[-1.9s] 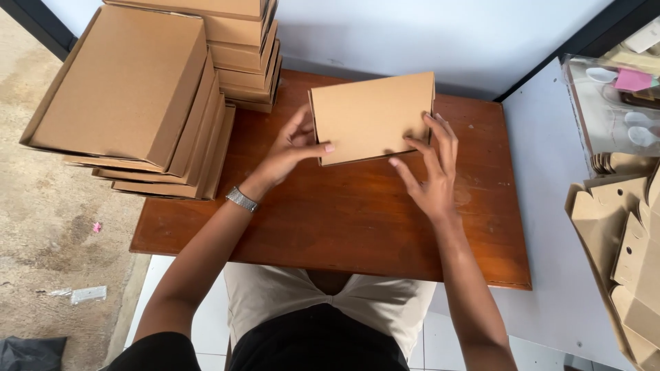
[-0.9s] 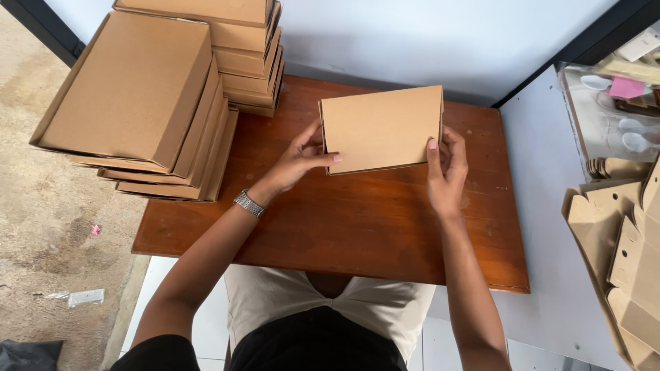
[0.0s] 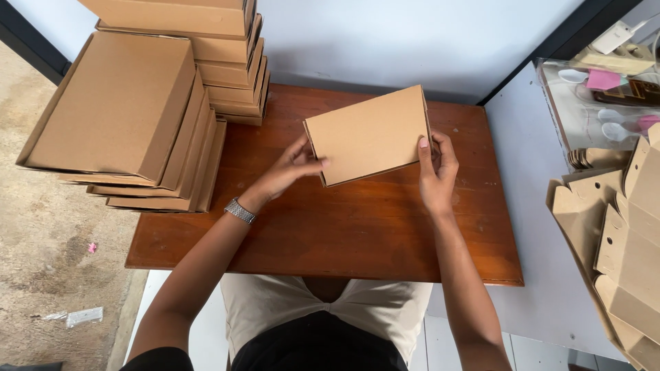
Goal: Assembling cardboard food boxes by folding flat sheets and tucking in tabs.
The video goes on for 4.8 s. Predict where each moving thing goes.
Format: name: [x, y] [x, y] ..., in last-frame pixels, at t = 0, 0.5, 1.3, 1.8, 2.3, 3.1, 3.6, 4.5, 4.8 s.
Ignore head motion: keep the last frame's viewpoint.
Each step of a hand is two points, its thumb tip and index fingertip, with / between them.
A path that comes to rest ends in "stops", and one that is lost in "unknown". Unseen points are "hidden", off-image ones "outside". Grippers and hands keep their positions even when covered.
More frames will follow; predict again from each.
small brown cardboard food box: [368, 135] [365, 137] [366, 131] [364, 136] [368, 144] [362, 142] [370, 148] [383, 165] [370, 149]
left hand: [331, 166]/[316, 119] [322, 147]/[305, 101] [320, 143]/[304, 109] [330, 155]/[301, 106] [329, 158]/[308, 123] [327, 159]/[304, 134] [338, 168]/[330, 133] [344, 181]/[351, 164] [333, 166]/[333, 144]
right hand: [425, 141]/[422, 133] [422, 146]/[429, 128] [399, 152]/[430, 123] [405, 155]/[424, 136] [414, 159]/[433, 142] [409, 158]/[427, 129] [407, 153]/[410, 152] [366, 179]/[366, 177] [410, 160]/[413, 159]

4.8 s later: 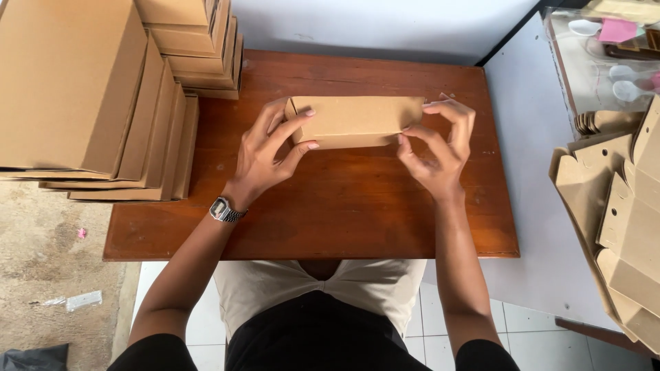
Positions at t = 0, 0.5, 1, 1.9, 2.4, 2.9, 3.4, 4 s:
small brown cardboard food box: [356, 121] [358, 115] [356, 108] [347, 102] [343, 110] [344, 108] [333, 104] [329, 124]
left hand: [316, 141]/[314, 116] [310, 137]/[282, 109] [306, 130]/[280, 82] [315, 138]/[289, 90] [312, 135]/[277, 89] [317, 140]/[276, 92] [301, 127]/[263, 91] [315, 150]/[269, 80]
right hand: [401, 131]/[404, 130] [401, 132]/[432, 102] [408, 125]/[420, 100] [400, 124]/[418, 113] [411, 121]/[414, 122] [415, 115]/[417, 114] [395, 119]/[399, 116] [367, 151]/[373, 150]

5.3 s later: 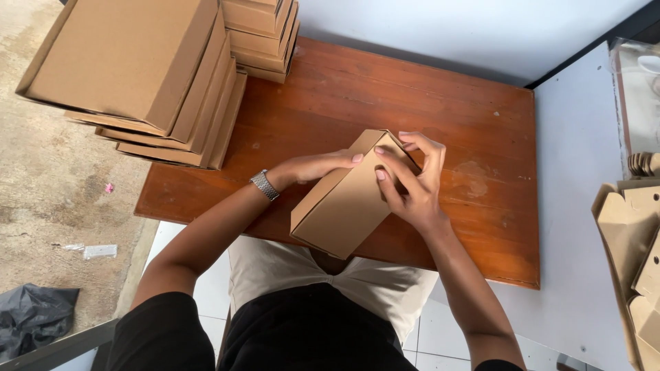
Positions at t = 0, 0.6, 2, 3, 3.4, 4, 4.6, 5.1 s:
small brown cardboard food box: [349, 194] [388, 138] [377, 134] [402, 148] stops
left hand: [379, 162]/[381, 157] [374, 193]/[376, 105] [385, 156]/[384, 120] [366, 152]/[371, 141] [368, 153]/[366, 134] [368, 153]/[373, 131] [371, 155]/[375, 134] [376, 158]/[379, 133]
right hand: [379, 168]/[377, 149] [373, 193]/[383, 167] [392, 174]/[431, 132] [403, 165]/[443, 150] [403, 161]/[439, 143] [402, 160]/[431, 140] [401, 161]/[431, 144] [397, 158]/[429, 140]

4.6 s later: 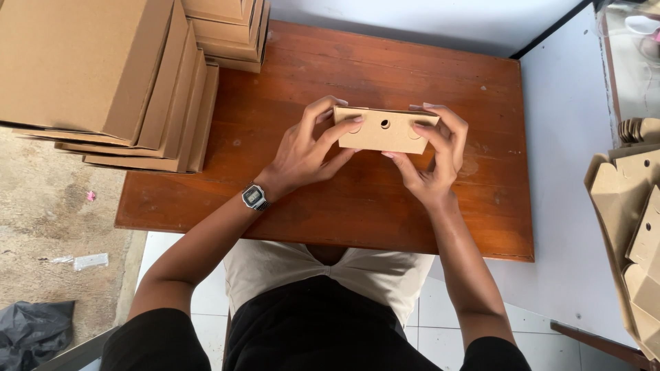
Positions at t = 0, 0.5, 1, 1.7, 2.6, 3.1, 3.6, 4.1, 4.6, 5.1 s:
small brown cardboard food box: [385, 131] [386, 130] [371, 123] [373, 125] [377, 121] [381, 125] [381, 124] [380, 124] [383, 126] [389, 123]
left hand: [356, 144]/[357, 122] [361, 147]/[362, 120] [342, 136]/[348, 109] [343, 137]/[348, 114] [354, 147]/[368, 132] [355, 147]/[369, 131] [354, 140]/[349, 111] [352, 141]/[360, 122] [350, 140]/[353, 114] [352, 143]/[343, 121]
right hand: [388, 148]/[417, 128] [382, 145]/[415, 124] [396, 153]/[422, 135] [403, 150]/[413, 146] [383, 150]/[383, 130] [378, 143]/[393, 134] [377, 142]/[394, 136] [375, 150]/[388, 138] [381, 143]/[413, 118] [403, 142]/[431, 128]

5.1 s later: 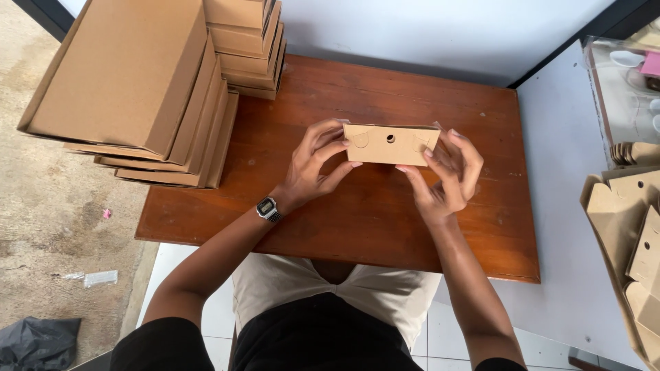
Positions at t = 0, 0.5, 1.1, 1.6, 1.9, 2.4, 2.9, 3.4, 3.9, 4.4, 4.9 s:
small brown cardboard food box: [390, 144] [383, 141] [360, 118] [369, 110] [372, 124] [394, 144] [401, 160] [388, 136] [392, 117] [396, 142] [387, 134]
left hand: [356, 162]/[348, 142] [351, 155]/[343, 139] [323, 131]/[305, 113] [336, 127]/[302, 81] [340, 136]/[309, 91] [362, 167]/[340, 132] [363, 174]/[356, 145] [348, 157]/[316, 122] [354, 160]/[339, 127] [369, 187]/[376, 170] [349, 163]/[338, 126]
right hand: [404, 162]/[429, 149] [412, 159]/[420, 154] [405, 151]/[406, 149] [413, 146]/[417, 138] [409, 143]/[411, 138] [383, 162]/[383, 165] [367, 180]/[363, 183] [439, 153]/[443, 155] [449, 143]/[472, 128] [381, 177]/[382, 170] [454, 152]/[451, 155]

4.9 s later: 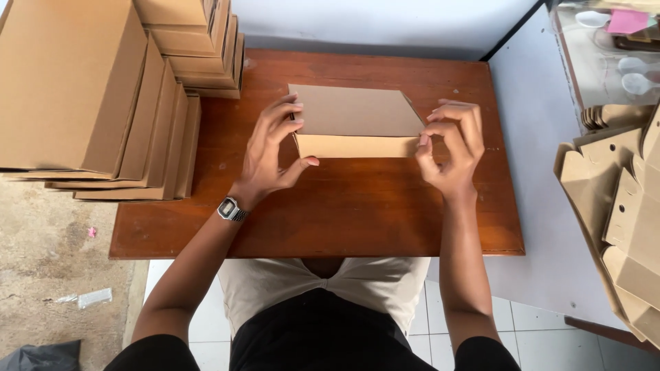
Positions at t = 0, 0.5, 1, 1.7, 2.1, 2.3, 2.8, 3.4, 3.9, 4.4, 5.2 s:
small brown cardboard food box: [356, 122] [378, 113] [365, 112] [368, 132] [364, 133] [364, 136] [339, 135] [316, 134] [323, 116] [340, 100] [354, 133]
left hand: [320, 156]/[303, 119] [337, 158]/[333, 131] [326, 148]/[310, 119] [333, 152]/[325, 117] [327, 149]/[318, 115] [323, 150]/[325, 122] [328, 157]/[305, 98] [283, 131]/[294, 111] [257, 106]/[282, 80] [291, 109]/[275, 76] [314, 149]/[329, 128]
right hand: [426, 133]/[424, 136] [442, 124]/[446, 120] [412, 127]/[423, 121] [373, 151]/[379, 149] [395, 147]/[400, 148] [394, 142]/[408, 122] [376, 142]/[378, 131] [344, 165]/[364, 136] [358, 136]/[383, 109] [360, 136]/[376, 127] [395, 115]/[379, 106]

